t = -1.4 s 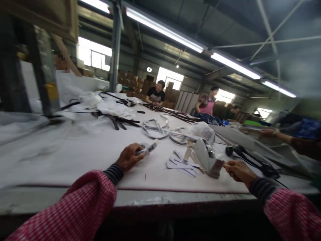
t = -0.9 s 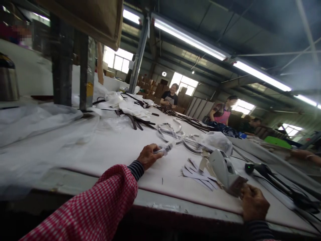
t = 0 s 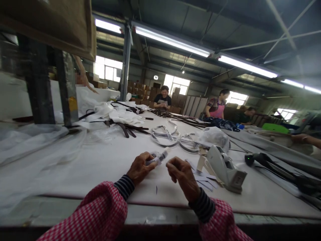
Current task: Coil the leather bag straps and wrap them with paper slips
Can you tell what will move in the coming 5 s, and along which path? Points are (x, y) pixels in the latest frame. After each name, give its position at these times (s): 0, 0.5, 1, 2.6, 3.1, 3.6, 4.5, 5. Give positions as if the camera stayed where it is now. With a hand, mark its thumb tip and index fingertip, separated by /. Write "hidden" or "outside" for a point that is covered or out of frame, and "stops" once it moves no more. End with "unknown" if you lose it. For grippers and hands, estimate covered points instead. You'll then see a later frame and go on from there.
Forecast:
plastic-wrapped leather strap with metal clasp: (165, 139) (165, 139) (165, 139) (165, 139) (165, 139) (165, 139) (162, 137) (157, 152)
left hand: (157, 162)/(154, 164) (157, 157)/(153, 161) (157, 157)/(153, 161) (156, 154)/(153, 158) unknown
right hand: (167, 163)/(170, 169) (159, 157)/(162, 164) (156, 156)/(162, 163) (154, 160)/(151, 148) (154, 164)/(151, 158) (152, 170)/(148, 172) (163, 147)/(160, 144) (144, 174)/(142, 174)

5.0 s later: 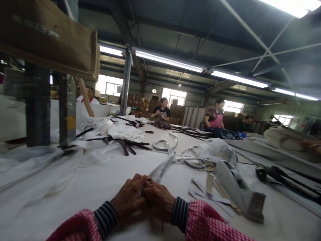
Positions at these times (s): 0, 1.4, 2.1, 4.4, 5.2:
plastic-wrapped leather strap with metal clasp: (160, 171) (148, 217) (146, 213) outside outside
left hand: (145, 195)/(150, 183) (151, 194)/(147, 197) (152, 193)/(143, 199) unknown
right hand: (146, 202)/(144, 203) (155, 204)/(153, 200) (191, 166)/(190, 164) unknown

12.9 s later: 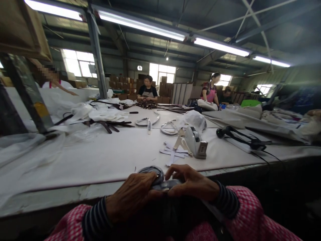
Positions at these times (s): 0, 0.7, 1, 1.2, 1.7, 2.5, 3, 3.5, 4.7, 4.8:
plastic-wrapped leather strap with metal clasp: (156, 179) (134, 162) (134, 156) (135, 153) (132, 155) (127, 159) (133, 153) (134, 151) (141, 143) (142, 143)
right hand: (169, 195)/(167, 182) (141, 154)/(137, 156) (137, 164)/(138, 152) (140, 159)/(140, 149) (142, 154)/(140, 154) (136, 161)/(134, 157) (135, 161)/(135, 156) (147, 139)/(146, 138) (175, 146)/(173, 149) (175, 145)/(173, 148)

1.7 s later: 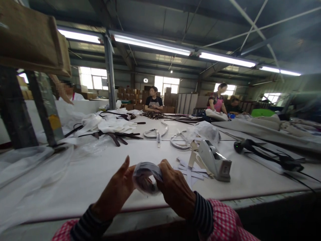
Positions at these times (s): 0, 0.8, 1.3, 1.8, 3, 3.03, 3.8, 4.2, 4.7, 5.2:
plastic-wrapped leather strap with metal clasp: (147, 177) (138, 179) (145, 172) (146, 169) (155, 160) (156, 161) (160, 164) (160, 164) (158, 166) (156, 163)
paper slip: hidden hidden hidden hidden hidden hidden (191, 163) (184, 161) (171, 172) (168, 169)
right hand: (159, 177)/(156, 176) (148, 183)/(145, 176) (147, 181)/(147, 175) (161, 155)/(159, 153) (190, 163)/(189, 166) (190, 162)/(188, 165) (191, 158)/(194, 160) (189, 160)/(194, 163) (182, 189)/(181, 195) (174, 183)/(176, 191)

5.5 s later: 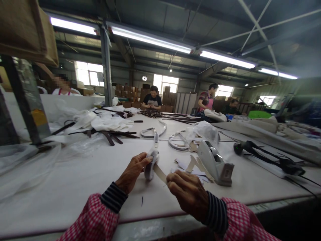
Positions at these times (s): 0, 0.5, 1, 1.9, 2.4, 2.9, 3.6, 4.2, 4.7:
plastic-wrapped leather strap with metal clasp: (151, 165) (151, 165) (151, 164) (159, 170) (156, 170) (154, 167) (151, 170) (154, 170) (151, 167)
paper slip: (160, 174) (160, 165) (163, 172) hidden hidden hidden hidden hidden hidden
left hand: (154, 157)/(154, 161) (152, 155)/(151, 159) (152, 155)/(151, 161) (159, 177)/(158, 178) (158, 176)/(157, 177) (156, 177)/(158, 178) (154, 180)/(159, 164) (158, 179)/(156, 172) (159, 178)/(156, 175)
right hand: (171, 184)/(169, 193) (169, 184)/(167, 191) (167, 176)/(161, 176) (157, 185)/(158, 187) (157, 182)/(160, 184) (157, 178)/(158, 182) (158, 176)/(160, 174) (157, 177)/(158, 176) (158, 173)/(157, 174)

